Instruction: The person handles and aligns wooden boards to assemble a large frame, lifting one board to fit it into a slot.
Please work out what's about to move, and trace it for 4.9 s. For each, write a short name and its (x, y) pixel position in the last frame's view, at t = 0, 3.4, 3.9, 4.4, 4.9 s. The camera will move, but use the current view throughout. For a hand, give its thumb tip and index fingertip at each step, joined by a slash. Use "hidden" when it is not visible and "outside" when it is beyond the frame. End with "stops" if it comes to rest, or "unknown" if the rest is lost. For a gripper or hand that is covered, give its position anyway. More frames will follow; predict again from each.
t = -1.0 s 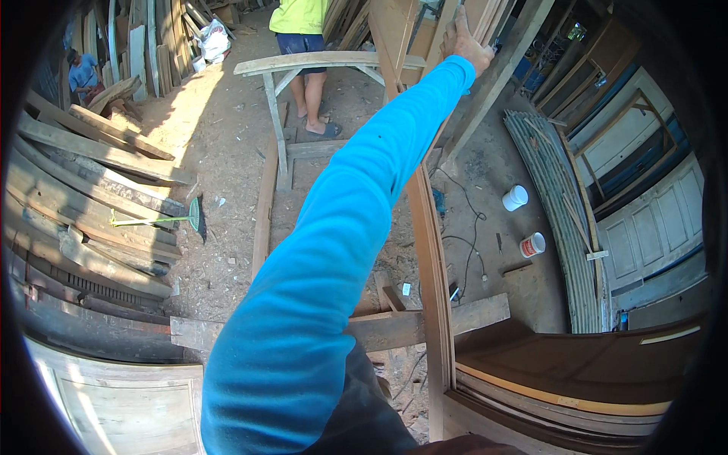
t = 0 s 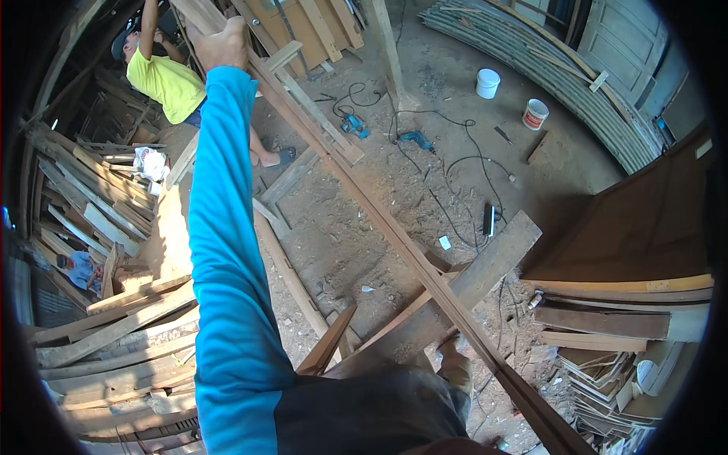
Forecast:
large wooden door frame: (341, 176) (312, 174) (327, 177) (299, 214) (245, 296)
left hand: (237, 18)/(201, 12) (262, 7)/(204, 10) (301, 143)/(267, 127) (159, 318)/(135, 264) (82, 378)/(41, 318)

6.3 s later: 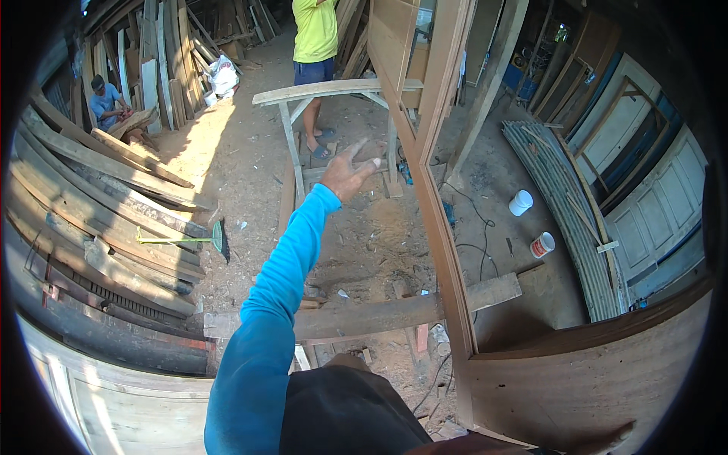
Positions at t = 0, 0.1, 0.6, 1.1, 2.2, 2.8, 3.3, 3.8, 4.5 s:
large wooden door frame: (423, 182) (424, 183) (413, 200) (403, 210) (424, 174) (422, 169) (423, 173) (424, 176) (465, 278)
short wooden board with tenon: (311, 301) (311, 301) (311, 301) (311, 301) (310, 306) (275, 225) (270, 128) (277, 121) hidden
left hand: (377, 165)/(361, 142) (333, 195)/(318, 176) (260, 291)/(241, 273) (272, 313)/(264, 296) (298, 312)/(312, 291) (281, 206)/(278, 198) (264, 90)/(258, 87) (262, 68)/(255, 59) (224, 338)/(243, 311)

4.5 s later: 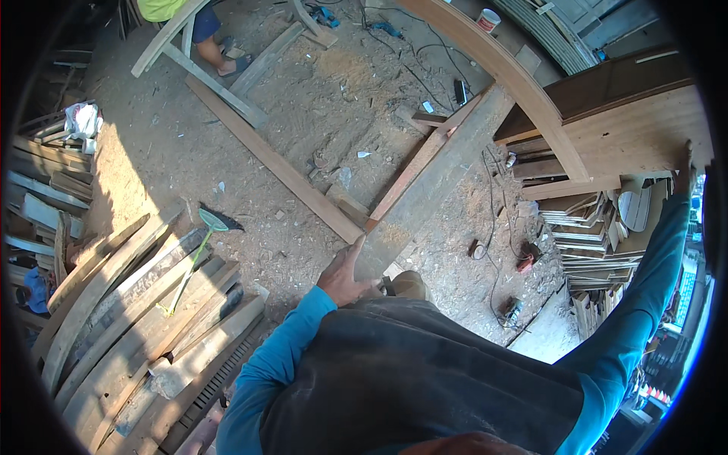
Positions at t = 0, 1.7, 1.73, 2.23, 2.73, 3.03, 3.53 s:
large wooden door frame: (500, 63) outside outside outside outside outside outside
right hand: (689, 143)/(685, 147) (668, 124)/(672, 152) (661, 113)/(666, 140) outside unknown

